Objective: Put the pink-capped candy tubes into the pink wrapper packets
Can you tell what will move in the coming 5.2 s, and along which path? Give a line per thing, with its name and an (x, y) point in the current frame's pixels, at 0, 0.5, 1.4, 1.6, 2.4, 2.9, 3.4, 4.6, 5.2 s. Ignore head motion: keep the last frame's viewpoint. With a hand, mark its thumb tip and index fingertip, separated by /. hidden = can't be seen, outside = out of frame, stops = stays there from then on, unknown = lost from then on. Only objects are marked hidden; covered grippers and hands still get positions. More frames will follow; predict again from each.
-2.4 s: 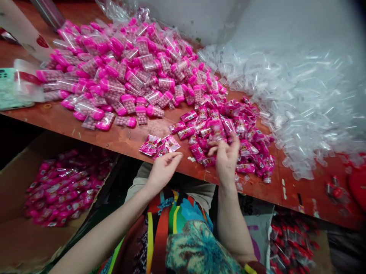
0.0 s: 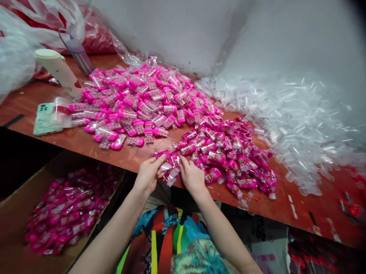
pink-capped candy tube: (161, 132) (161, 132) (166, 139) (170, 148) (187, 167) (187, 172) (185, 176) (185, 174) (182, 172)
pink wrapper packet: (165, 157) (169, 151) (148, 141) (156, 145) (175, 160) (176, 165) (181, 164) stops
left hand: (169, 155)/(166, 161) (175, 152)/(171, 161) (148, 144)/(143, 148) (156, 147)/(151, 149) (175, 156)/(171, 163) (175, 157)/(169, 165) (183, 164)/(181, 170) (184, 171)/(185, 180) (187, 173)/(185, 181)
right hand: (182, 164)/(182, 157) (177, 153)/(174, 148) (167, 139)/(165, 141) (170, 151)/(170, 151) (188, 170)/(184, 170) (189, 174)/(185, 175) (187, 177)/(186, 166) (184, 179)/(186, 165) (184, 176)/(183, 163)

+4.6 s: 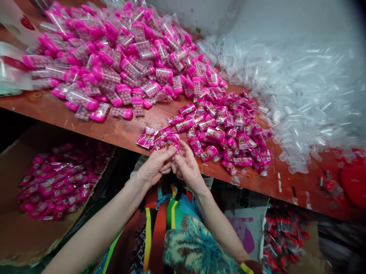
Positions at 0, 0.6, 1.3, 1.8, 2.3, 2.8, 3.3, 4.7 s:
pink-capped candy tube: (177, 151) (174, 149) (176, 149) (174, 149) (176, 148) (205, 133) hidden hidden
pink wrapper packet: (174, 142) (174, 144) (174, 141) (172, 144) (176, 146) (205, 131) hidden hidden
left hand: (177, 148)/(178, 157) (179, 150)/(177, 158) (176, 144)/(172, 153) (178, 149)/(175, 158) (181, 153)/(175, 162) (183, 149)/(186, 148) (181, 150)/(180, 150) (169, 143)/(166, 141)
right hand: (176, 156)/(179, 142) (176, 154)/(177, 140) (175, 157)/(178, 142) (175, 157)/(179, 142) (180, 155)/(179, 143) (204, 141)/(206, 130) (180, 153)/(179, 147) (179, 139)/(178, 142)

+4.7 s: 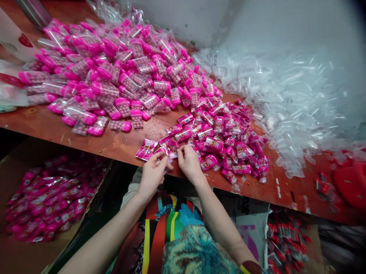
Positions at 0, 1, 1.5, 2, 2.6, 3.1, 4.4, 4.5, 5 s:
pink-capped candy tube: (137, 119) (137, 119) (137, 119) (135, 114) (160, 135) (195, 155) (191, 161) stops
pink wrapper packet: (170, 151) (178, 148) (149, 135) (112, 136) (137, 134) (173, 144) (184, 151) (185, 152) (186, 154)
left hand: (171, 155)/(167, 152) (181, 153)/(180, 152) (155, 137)/(150, 149) (115, 136)/(112, 144) (140, 134)/(135, 140) (175, 143)/(170, 149) (192, 153)/(188, 166) (192, 154)/(190, 165) (192, 158)/(187, 169)
right hand: (180, 149)/(179, 153) (183, 154)/(185, 142) (157, 140)/(151, 136) (133, 120)/(140, 112) (159, 136)/(158, 125) (200, 150)/(189, 155) (191, 164)/(194, 153) stops

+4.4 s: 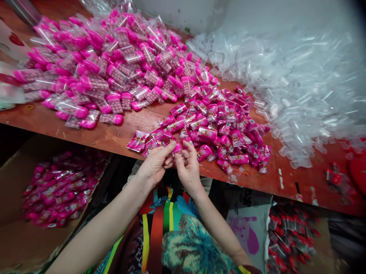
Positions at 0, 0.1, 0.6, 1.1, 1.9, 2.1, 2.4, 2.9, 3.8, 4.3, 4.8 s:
pink-capped candy tube: (178, 151) (178, 154) (177, 154) (175, 156) (173, 156) (172, 155) (171, 156) (171, 157) (207, 132) hidden hidden
pink wrapper packet: (170, 142) (171, 142) (172, 144) (170, 147) (164, 142) (163, 142) (163, 142) (168, 150) (207, 130) hidden hidden
left hand: (177, 143)/(173, 156) (177, 144)/(176, 155) (178, 148)/(173, 159) (172, 147)/(166, 143) (173, 148)/(171, 156) (171, 147)/(172, 157) (169, 147)/(172, 155) (175, 155)/(170, 168) (168, 155)/(171, 158) (156, 146)/(158, 145) (162, 145)/(162, 150)
right hand: (177, 154)/(182, 143) (179, 153)/(182, 144) (177, 153)/(180, 143) (177, 157)/(177, 149) (177, 160)/(178, 151) (175, 157)/(177, 149) (170, 164)/(174, 150) (178, 158)/(178, 150) (215, 134)/(207, 130) (164, 139)/(167, 143) (165, 144)/(169, 141)

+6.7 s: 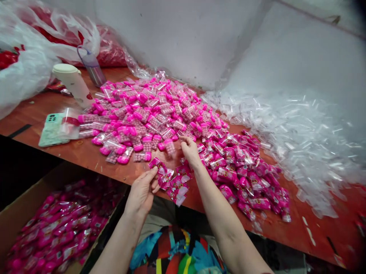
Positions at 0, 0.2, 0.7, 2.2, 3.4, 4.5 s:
pink-capped candy tube: (170, 148) (168, 149) (162, 154) (204, 184) (207, 195) (199, 197)
pink wrapper packet: (158, 167) (161, 165) (146, 172) (192, 181) (191, 181) (194, 183)
left hand: (161, 168)/(157, 173) (164, 169)/(159, 173) (150, 174)/(143, 180) (193, 185)/(191, 194) (192, 183)/(190, 188) (202, 191)/(201, 200)
right hand: (182, 142)/(179, 137) (176, 146)/(174, 143) (160, 156)/(160, 149) (197, 190)/(204, 175) (209, 196)/(206, 189) (203, 203)/(202, 186)

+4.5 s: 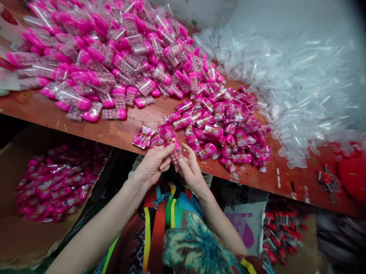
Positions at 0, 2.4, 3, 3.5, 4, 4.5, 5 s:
pink wrapper packet: hidden (164, 145) (164, 132) (164, 134) (166, 131) (161, 130) (162, 127)
left hand: (178, 146)/(177, 155) (166, 144)/(171, 148) (165, 138)/(166, 138) (169, 139)/(168, 148) (169, 134)/(168, 130) (164, 138)/(158, 143) (166, 134)/(158, 149)
right hand: (179, 158)/(181, 143) (223, 132)/(236, 121) (173, 131)/(171, 135) (187, 138)/(185, 133) (189, 138)/(189, 133) (178, 141)/(179, 133) (168, 133)/(166, 138)

